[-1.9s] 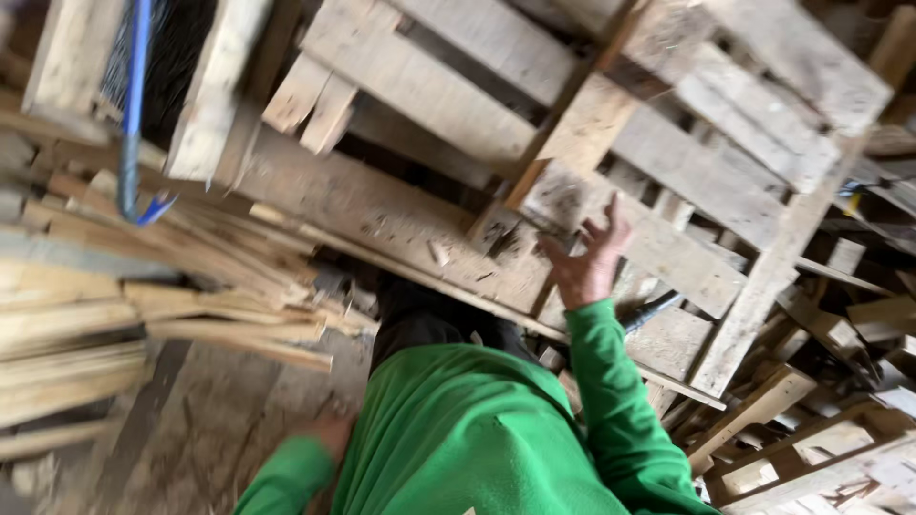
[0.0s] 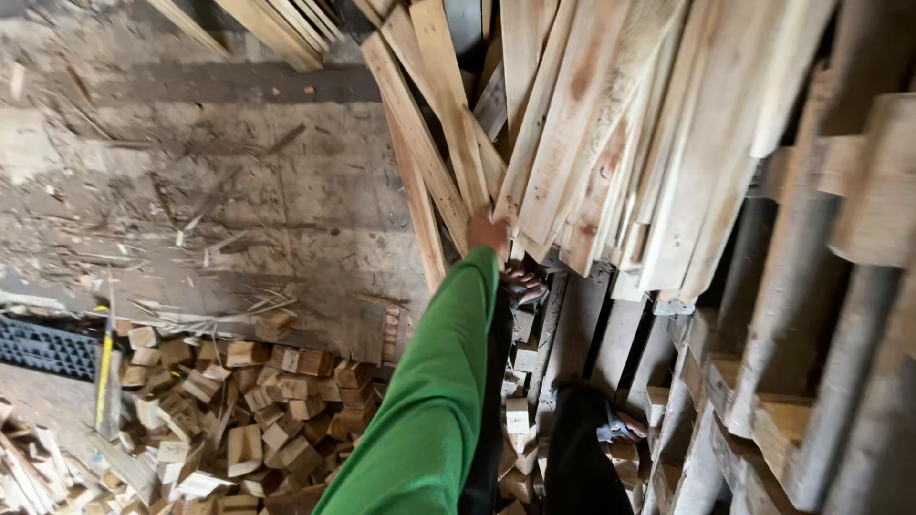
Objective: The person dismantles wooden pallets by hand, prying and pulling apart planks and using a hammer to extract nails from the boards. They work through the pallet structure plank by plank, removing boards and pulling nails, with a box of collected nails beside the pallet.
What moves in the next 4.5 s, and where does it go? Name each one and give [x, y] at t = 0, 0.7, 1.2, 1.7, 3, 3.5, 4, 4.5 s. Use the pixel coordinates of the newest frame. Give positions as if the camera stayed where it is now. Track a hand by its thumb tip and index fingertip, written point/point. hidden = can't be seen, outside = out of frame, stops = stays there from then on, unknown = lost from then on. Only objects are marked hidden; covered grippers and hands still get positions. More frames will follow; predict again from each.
reddish plank with pale edge: [412, 186] [407, 161] [580, 361] outside outside outside outside outside
left hand: [514, 210]/[489, 201] [470, 124]/[428, 107] [466, 451]/[636, 326] unknown

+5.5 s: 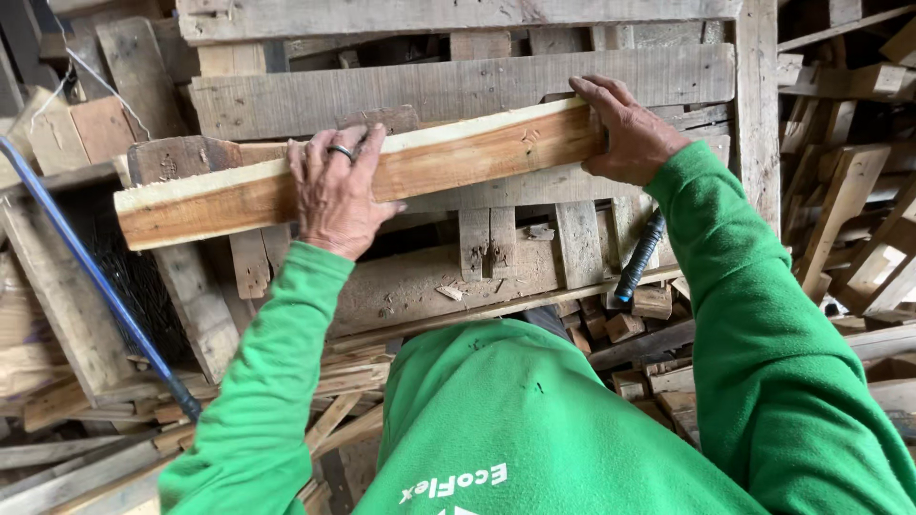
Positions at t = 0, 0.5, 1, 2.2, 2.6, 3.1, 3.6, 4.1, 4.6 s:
reddish plank with pale edge: [365, 172] [344, 147] [282, 132] [275, 163] [286, 158] [287, 120] [284, 124] [280, 120] [297, 76]
weathered board with wooden blocks: [308, 143] [215, 187] [212, 166] [193, 177] [202, 185] [251, 169] [255, 174] [263, 170] [290, 128]
left hand: [406, 214]/[378, 126] [372, 195]/[360, 102] [463, 205]/[463, 93] [484, 266]/[511, 182] [488, 232]/[512, 148] [478, 135]/[480, 37] [490, 139]/[482, 44] [490, 131]/[491, 39] [501, 92]/outside
right hand: [588, 171]/[574, 80] [552, 184]/[566, 97] [512, 193]/[524, 100] [501, 270]/[530, 192] [507, 235]/[530, 154] [507, 133]/[507, 36] [517, 141]/[552, 51] [518, 105]/[528, 82] [517, 62]/[519, 46]

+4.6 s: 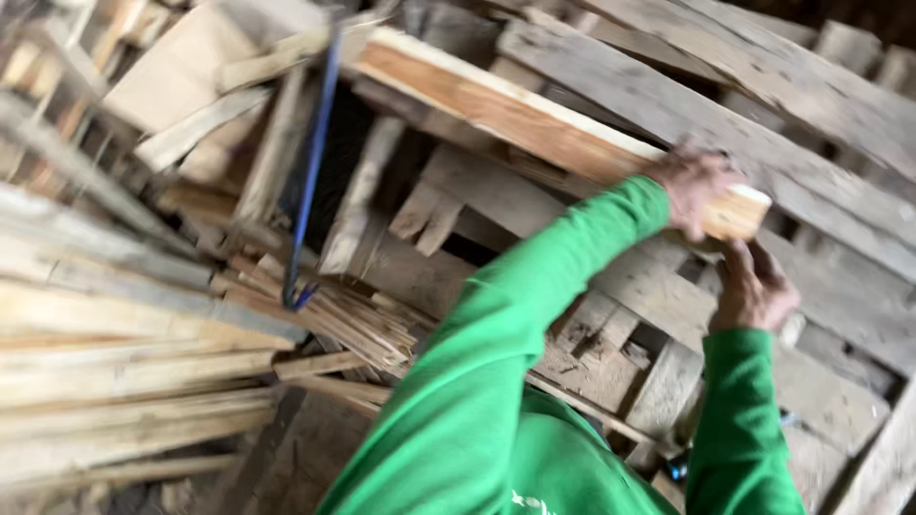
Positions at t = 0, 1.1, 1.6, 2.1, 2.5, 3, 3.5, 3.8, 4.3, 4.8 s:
reddish plank with pale edge: [551, 132] [541, 111] [541, 111] [541, 111] [541, 111] [541, 111] [541, 111] [541, 111] [541, 111] [511, 158]
weathered board with wooden blocks: [515, 160] [533, 151] [533, 151] [533, 151] [533, 151] [533, 151] [533, 151] [533, 151] [533, 151] [492, 150]
blue crowbar: [315, 157] [315, 157] [307, 156] [265, 163] [212, 234] [212, 234] [212, 234] hidden hidden hidden
claw hammer: [778, 443] [778, 443] [778, 443] [778, 443] [778, 443] [778, 443] [778, 443] [778, 443] [778, 443] [733, 457]
handful of nails: hidden hidden hidden [329, 169] [314, 156] [323, 161] [320, 174] [396, 207] [578, 299] [678, 199]
left hand: [710, 249]/[771, 165] [413, 220]/[406, 209] [335, 194]/[313, 189] [294, 165]/[287, 155] [281, 133]/[312, 141] [298, 146]/[313, 137] [298, 150]/[316, 143] [389, 194]/[401, 205] [587, 310]/[594, 312] [702, 208]/[696, 204]
right hand: [741, 237]/[747, 225] [496, 276]/[490, 269] [336, 184]/[337, 150] [332, 182]/[334, 170] [308, 163]/[310, 158] [318, 152]/[304, 139] [336, 142]/[337, 138] [409, 194]/[408, 186] [646, 385]/[661, 371] [704, 452]/[710, 461]

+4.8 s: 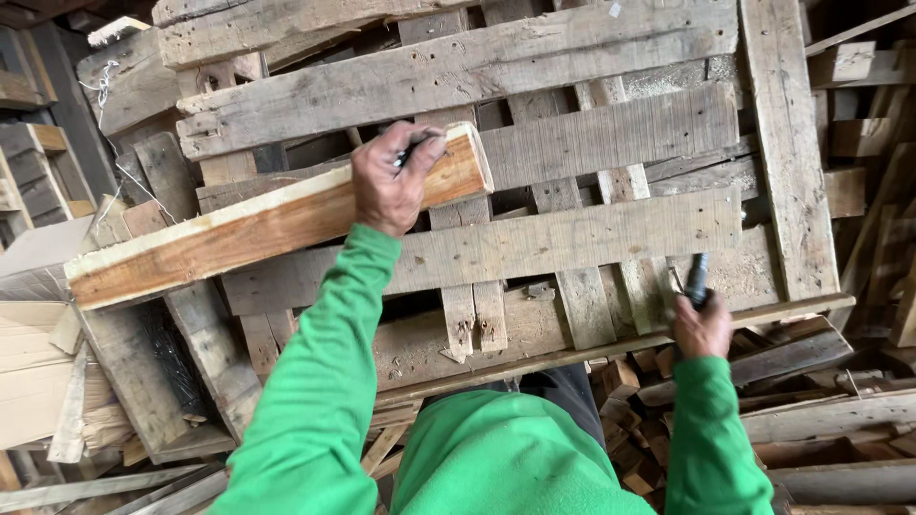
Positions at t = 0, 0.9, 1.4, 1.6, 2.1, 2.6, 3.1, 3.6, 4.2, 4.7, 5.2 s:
reddish plank with pale edge: [279, 217] [278, 218] [273, 218] [270, 222] [268, 220] [271, 218] [268, 214] [273, 209] [264, 207] stops
weathered board with wooden blocks: [259, 225] [199, 280] [189, 284] [194, 283] [180, 284] [175, 281] hidden hidden hidden hidden hidden
claw hammer: [696, 283] [564, 249] [573, 233] [572, 223] [813, 382] [896, 374] [915, 308] [856, 348] [540, 215] [550, 218] [589, 151]
handful of nails: [415, 146] [462, 146] [477, 148] [481, 148] [453, 123] [421, 106] [420, 95] [402, 100] [398, 111] [430, 133] [444, 124]
left hand: [440, 137]/[437, 134] [492, 143]/[484, 143] [505, 153]/[496, 142] [504, 153]/[498, 144] [452, 112]/[460, 87] [424, 86]/[425, 72] [423, 84]/[417, 65] [404, 80]/[409, 82] [418, 81]/[416, 92] [452, 119]/[446, 112] [454, 111]/[449, 98]
right hand: [675, 293]/[689, 293] [558, 313]/[564, 315] [552, 309]/[564, 307] [565, 302]/[572, 304] [664, 366]/[630, 324] [813, 341]/[768, 305] [864, 336]/[795, 299] [689, 277]/[645, 261] [560, 253]/[565, 270] [564, 272]/[571, 278] [606, 236]/[606, 253]

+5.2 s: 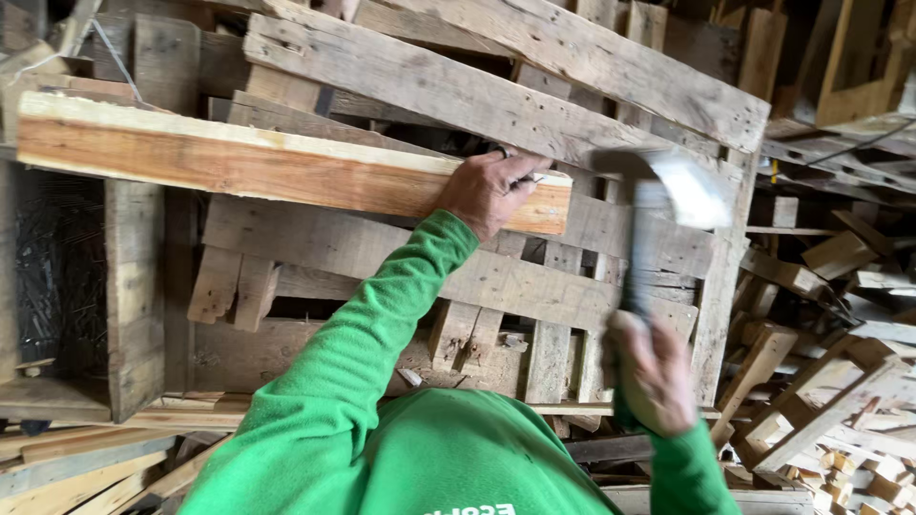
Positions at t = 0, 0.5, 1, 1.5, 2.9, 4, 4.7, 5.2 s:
reddish plank with pale edge: [293, 166] [296, 164] [295, 156] [297, 151] [403, 187] [521, 196] stops
weathered board with wooden blocks: hidden hidden hidden hidden hidden [493, 227] [492, 232] [499, 208]
claw hammer: [641, 257] [670, 236] [709, 222] [655, 212] [512, 334] [456, 288] [424, 279] [427, 274]
handful of nails: [521, 180] [468, 130] [473, 127] [468, 124] hidden hidden [309, 273] [336, 267]
left hand: [537, 175]/[535, 162] [471, 127]/[468, 116] [473, 127]/[472, 116] [476, 119]/[473, 102] [409, 226]/[390, 154] [328, 205]/[321, 131] [295, 248]/[305, 244] [314, 237]/[327, 235]
right hand: [624, 325]/[610, 337] [660, 316]/[632, 336] [682, 306]/[660, 299] [634, 288]/[614, 297] [513, 382]/[519, 385] [492, 327]/[521, 306] [413, 332]/[422, 346] [418, 326]/[415, 344]

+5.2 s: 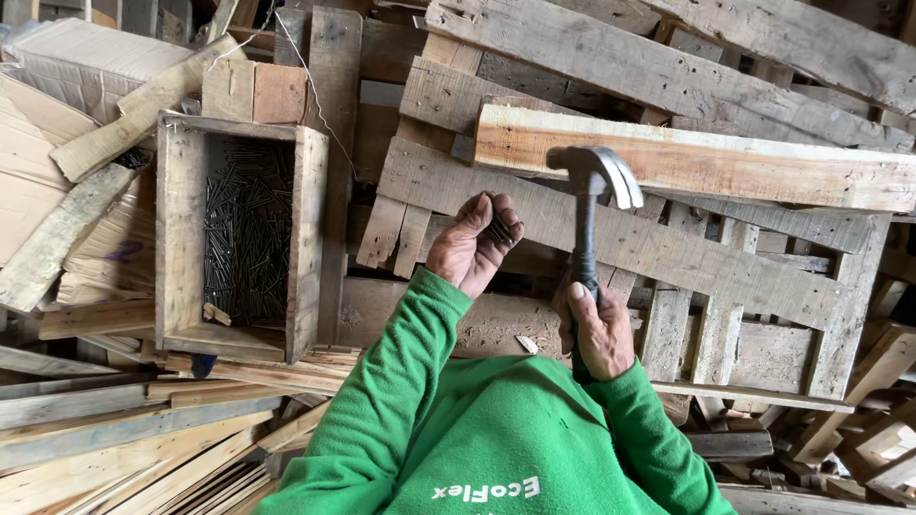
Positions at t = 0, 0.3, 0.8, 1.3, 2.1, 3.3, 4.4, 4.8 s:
reddish plank with pale edge: [694, 160] [694, 160] [698, 161] [700, 155] [674, 147] [678, 148] stops
weathered board with wooden blocks: [667, 169] [674, 153] [685, 127] [672, 122] [652, 114] hidden [653, 113] hidden
claw hammer: [585, 236] [585, 235] [599, 243] [600, 205] outside [841, 200] [578, 202] [593, 210]
handful of nails: [498, 229] [495, 179] [510, 137] [520, 135] hidden hidden [439, 136] [452, 179]
left hand: [479, 200]/[490, 198] [493, 151]/[500, 168] [540, 128]/[533, 117] [543, 133]/[537, 123] [481, 63]/[472, 74] [475, 70]/[466, 84] [428, 112]/[433, 104] [437, 156]/[445, 147]
right hand: [578, 287]/[568, 306] [573, 274]/[568, 299] [588, 285]/[584, 300] [601, 261]/[598, 274] outside [640, 230]/[633, 239] [574, 247]/[570, 266] [583, 260]/[579, 281]

